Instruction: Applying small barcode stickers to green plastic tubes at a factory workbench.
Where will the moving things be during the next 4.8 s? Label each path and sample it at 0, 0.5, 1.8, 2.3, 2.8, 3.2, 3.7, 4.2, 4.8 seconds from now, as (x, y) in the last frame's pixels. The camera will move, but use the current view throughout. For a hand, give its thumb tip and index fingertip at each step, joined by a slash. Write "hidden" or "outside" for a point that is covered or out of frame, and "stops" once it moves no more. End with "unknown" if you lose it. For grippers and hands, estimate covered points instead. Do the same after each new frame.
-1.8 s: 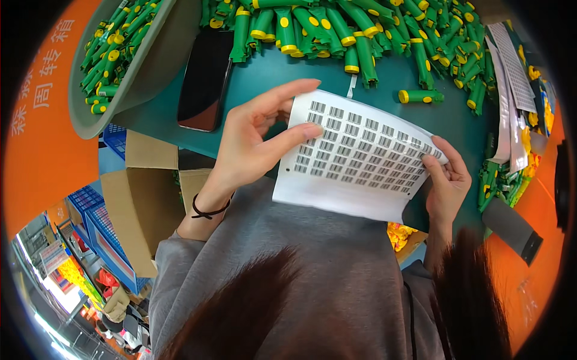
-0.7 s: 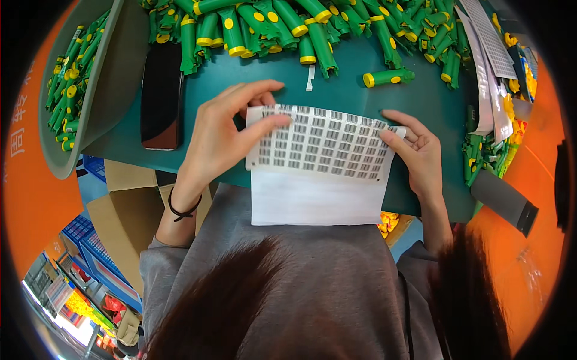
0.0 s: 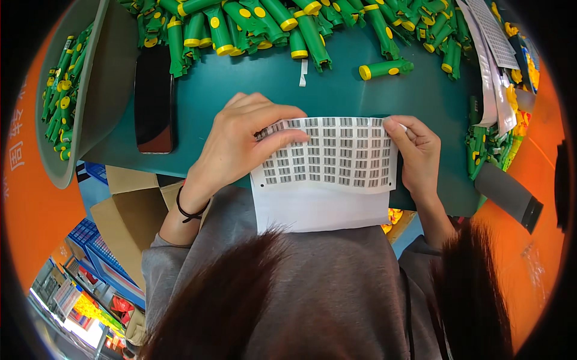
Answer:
barcode sticker sheet: (323, 171) (318, 164) (318, 154) (320, 152) (313, 152) (311, 150) (310, 150) (314, 148) (309, 151)
green tube with yellow cap: (386, 68) (386, 68) (386, 68) (386, 68) (386, 68) (386, 68) (386, 68) (382, 70) (317, 124)
left hand: (294, 139)/(294, 116) (279, 117)/(280, 92) (271, 114)/(272, 92) (270, 112)/(272, 93) (267, 103)/(270, 82) (264, 103)/(264, 81) (262, 104)/(258, 88) (252, 99)/(250, 89) (250, 94)/(243, 88)
right hand: (388, 123)/(382, 119) (384, 123)/(380, 123) (351, 111)/(351, 91) (338, 106)/(330, 86) (321, 110)/(306, 88) (309, 110)/(293, 87) (308, 108)/(291, 84) (384, 80)/(374, 52) (339, 137)/(337, 112)

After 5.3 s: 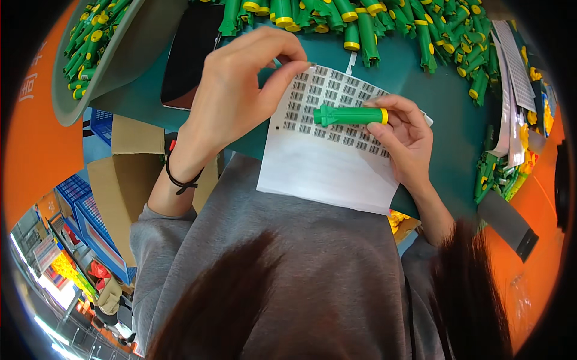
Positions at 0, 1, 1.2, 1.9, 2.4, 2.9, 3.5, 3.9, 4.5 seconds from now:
green tube with yellow cap: (368, 39) (368, 39) (368, 39) (368, 39) (372, 42) (398, 82) (352, 116) (354, 125) (357, 127)
small barcode sticker: (308, 68) (373, 117) (372, 119) hidden hidden hidden hidden hidden hidden
small barcode sticker: hidden hidden hidden hidden hidden hidden (367, 117) (373, 129) (375, 132)
left hand: (298, 66)/(298, 60) (359, 115)/(357, 107) (360, 117)/(358, 108) (349, 104)/(350, 99) (293, 50)/(293, 28) (314, 75)/(314, 68) (349, 116)/(349, 108) (355, 127)/(356, 117) (364, 129)/(363, 115)
right hand: (371, 130)/(375, 103) (367, 134)/(376, 103) (367, 136)/(374, 105) (376, 132)/(385, 95) (364, 33)/(384, 10) (404, 79)/(400, 50) (369, 136)/(375, 105) (368, 148)/(376, 116) (369, 151)/(378, 120)

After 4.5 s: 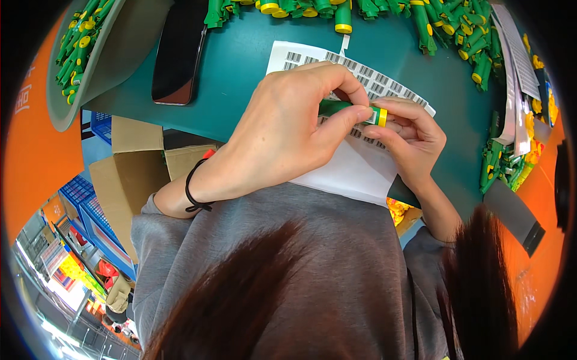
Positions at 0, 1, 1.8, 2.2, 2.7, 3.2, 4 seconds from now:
green tube with yellow cap: (343, 17) (381, 18) (378, 97) (386, 107) (378, 108) (379, 108) (307, 6)
small barcode sticker: hidden hidden (378, 79) (392, 92) (398, 115) (397, 113) hidden
left hand: (358, 113)/(356, 99) (310, 64)/(320, 41) (357, 77)/(358, 69) (372, 96)/(374, 74) (381, 109)/(381, 98) (380, 107)/(380, 97) (250, 22)/(267, 28)
right hand: (366, 137)/(374, 104) (397, 40)/(387, 18) (391, 115)/(393, 85) (388, 128)/(400, 91) (381, 130)/(396, 99) (383, 128)/(397, 96) (407, 116)/(420, 80)

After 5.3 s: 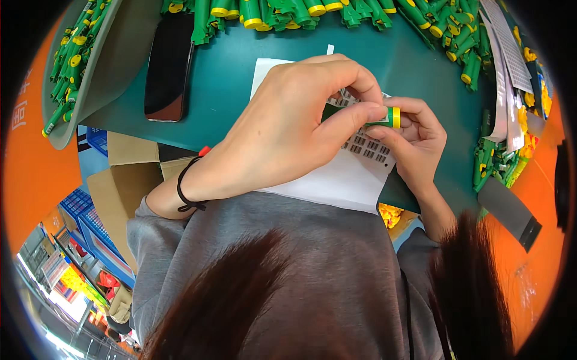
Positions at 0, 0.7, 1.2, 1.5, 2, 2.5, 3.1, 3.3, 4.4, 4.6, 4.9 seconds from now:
green tube with yellow cap: (362, 115) (365, 122) (339, 62) hidden hidden hidden hidden hidden hidden hidden hidden
green tube with yellow cap: hidden hidden hidden hidden (447, 71) (415, 119) (379, 112) (371, 122) (372, 127) (378, 126) (386, 133)
left hand: (370, 114)/(370, 104) (371, 117)/(372, 103) (308, 75)/(322, 66) (79, 39)/(74, 26) (341, 91)/(346, 80) (337, 81)/(340, 74) (371, 112)/(380, 70) (381, 115)/(384, 103) (380, 124)/(380, 113) (392, 112)/(391, 93) (405, 133)/(380, 139)
right hand: (370, 133)/(380, 98) (369, 141)/(380, 108) (378, 119)/(383, 80) (379, 20)/(390, 2) (441, 90)/(428, 50) (410, 129)/(410, 96) (396, 129)/(401, 99) (385, 140)/(395, 105) (383, 144)/(391, 109) (387, 147)/(396, 109) (389, 154)/(402, 118)

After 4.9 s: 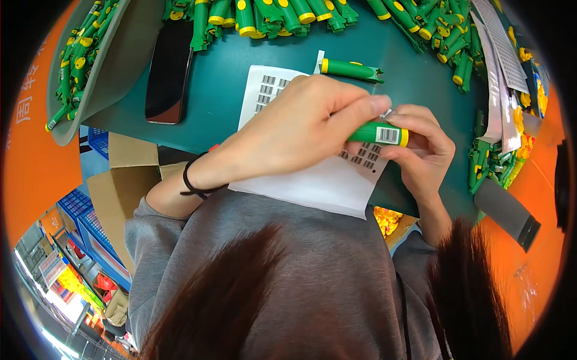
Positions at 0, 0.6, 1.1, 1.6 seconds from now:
green tube with yellow cap: (352, 70) (352, 70) (362, 166) (356, 122)
small barcode sticker: hidden hidden (349, 100) (354, 83)
right hand: (377, 154)/(388, 118) (371, 74)/(364, 45) (375, 165)/(373, 142) (372, 135)/(372, 109)

